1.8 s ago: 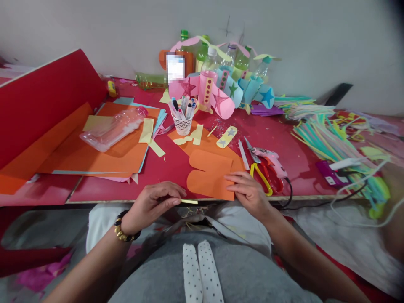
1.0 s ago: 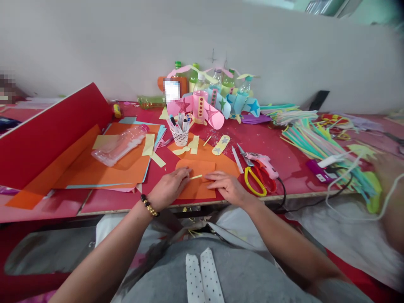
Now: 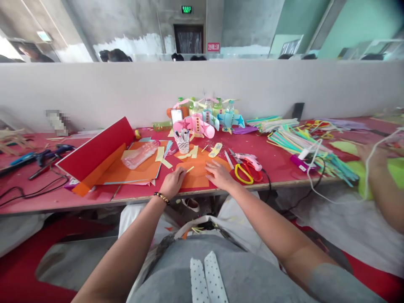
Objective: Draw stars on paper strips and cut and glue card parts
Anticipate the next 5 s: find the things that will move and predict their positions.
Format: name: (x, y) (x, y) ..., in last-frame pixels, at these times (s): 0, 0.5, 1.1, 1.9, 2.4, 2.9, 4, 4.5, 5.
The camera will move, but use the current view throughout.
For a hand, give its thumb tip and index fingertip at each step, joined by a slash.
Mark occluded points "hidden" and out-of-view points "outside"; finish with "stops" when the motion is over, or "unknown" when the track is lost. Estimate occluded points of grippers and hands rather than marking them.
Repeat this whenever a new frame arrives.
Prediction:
thin yellow paper strip: (190, 169) (189, 167) (201, 164) (204, 172) (205, 167) stops
left hand: (185, 172)/(186, 175) (184, 170)/(184, 173) (202, 165)/(201, 165) (203, 175)/(207, 173) (206, 170)/(208, 167) stops

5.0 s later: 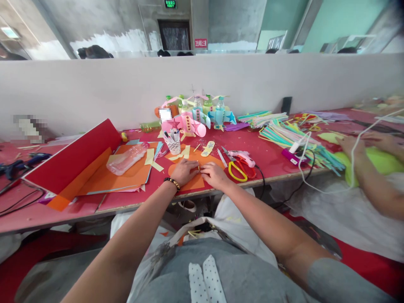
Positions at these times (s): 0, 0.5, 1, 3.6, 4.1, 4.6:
pink hot glue gun: (244, 157) (238, 155) (245, 147) (220, 155) (224, 155) (231, 154)
thin yellow paper strip: (199, 167) (197, 167) (197, 168) (197, 168) (199, 172) (200, 176)
orange card with rounded end: (191, 183) (191, 183) (191, 183) (191, 183) (192, 190) (192, 194)
left hand: (199, 170)/(201, 165) (198, 171)/(201, 167) (198, 171)/(201, 169) (198, 173)/(200, 168) (200, 177)/(201, 174) (199, 181)/(203, 174)
right hand: (202, 174)/(198, 174) (235, 155)/(234, 152) (244, 156)/(247, 159) (215, 164)/(217, 163) (219, 164)/(220, 163) (225, 160)/(224, 157)

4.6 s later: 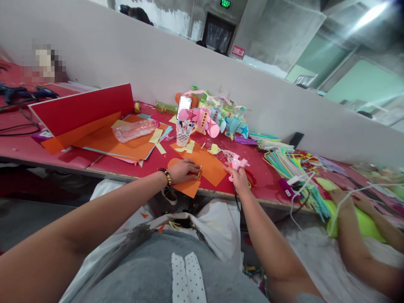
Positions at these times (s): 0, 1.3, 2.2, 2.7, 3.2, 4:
thin yellow paper strip: (199, 173) (199, 171) (199, 170) (199, 169) (198, 170) (201, 164)
orange card with rounded end: (177, 164) (177, 163) (177, 162) (177, 161) (177, 161) (181, 157)
patterned paper cup of pens: (182, 137) (182, 137) (174, 119) stops
long orange card sheet: (206, 163) (206, 163) (206, 163) (204, 165) (201, 157) (202, 142)
right hand: (229, 167)/(228, 164) (191, 143)/(197, 131) (175, 124)/(181, 118) (189, 147)/(194, 142) (187, 134)/(189, 132) (238, 159)/(238, 156)

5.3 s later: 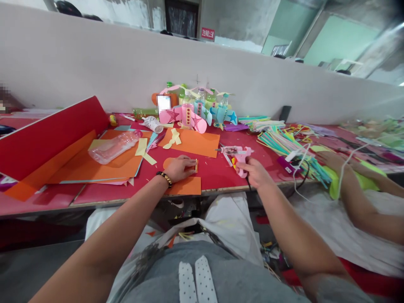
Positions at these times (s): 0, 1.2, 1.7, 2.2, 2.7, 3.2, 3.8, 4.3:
pink hot glue gun: (240, 156) (217, 158) (216, 157) (215, 157) (214, 158) (214, 154) (213, 161) (213, 163)
right hand: (237, 164)/(238, 163) (215, 162)/(216, 165) (213, 161)/(216, 165) (212, 161)/(216, 165) (212, 164)/(217, 167) (210, 160)/(217, 165) (212, 167)/(217, 169) (213, 169)/(218, 172)

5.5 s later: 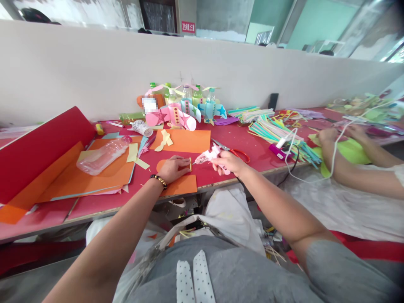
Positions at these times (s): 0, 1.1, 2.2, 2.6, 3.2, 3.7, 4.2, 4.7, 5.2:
pink hot glue gun: (210, 157) (232, 154) (233, 154) (232, 154) (233, 154) (236, 152) (239, 151) (236, 153) (236, 153)
long orange card sheet: (184, 141) (184, 141) (184, 141) (184, 141) (184, 141) (184, 141) (185, 141) (185, 140) (163, 130)
left hand: (190, 169)/(193, 163) (192, 168)/(193, 166) (192, 168)/(191, 169) (192, 168)/(191, 169) (192, 168)/(192, 167) (190, 166)/(191, 165) (171, 143)/(171, 134) (172, 143)/(174, 131) (151, 134)/(145, 131)
right hand: (211, 161)/(215, 165) (233, 155)/(227, 160) (234, 155)/(228, 162) (234, 155)/(228, 160) (235, 154)/(229, 158) (239, 153)/(232, 155) (242, 152)/(236, 156) (238, 154)/(230, 158) (237, 155)/(232, 158)

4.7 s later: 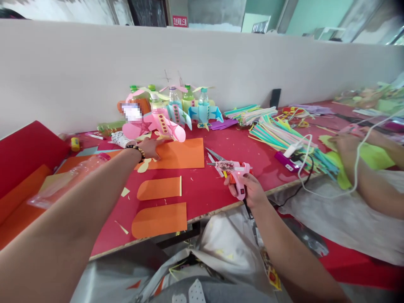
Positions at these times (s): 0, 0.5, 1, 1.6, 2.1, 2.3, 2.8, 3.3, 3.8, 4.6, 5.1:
thin yellow paper strip: (181, 186) (181, 186) (181, 186) (181, 186) (181, 186) (181, 186) (181, 186) (181, 186) (177, 180) (177, 175) (177, 175)
thin yellow paper strip: hidden (181, 145) hidden hidden hidden hidden (166, 185) (163, 189) (154, 182) (170, 253) (157, 222)
long orange card sheet: (174, 154) (145, 145) (133, 142) (130, 169) stops
left hand: (159, 157)/(162, 142) (131, 149)/(125, 145) (120, 151)/(112, 137) (186, 142)/(188, 145) (182, 145)/(183, 148) (186, 142)/(187, 142) (165, 183)/(167, 183) (166, 188)/(165, 187) (162, 179)/(158, 180) (166, 255)/(169, 258) (163, 219)/(163, 221)

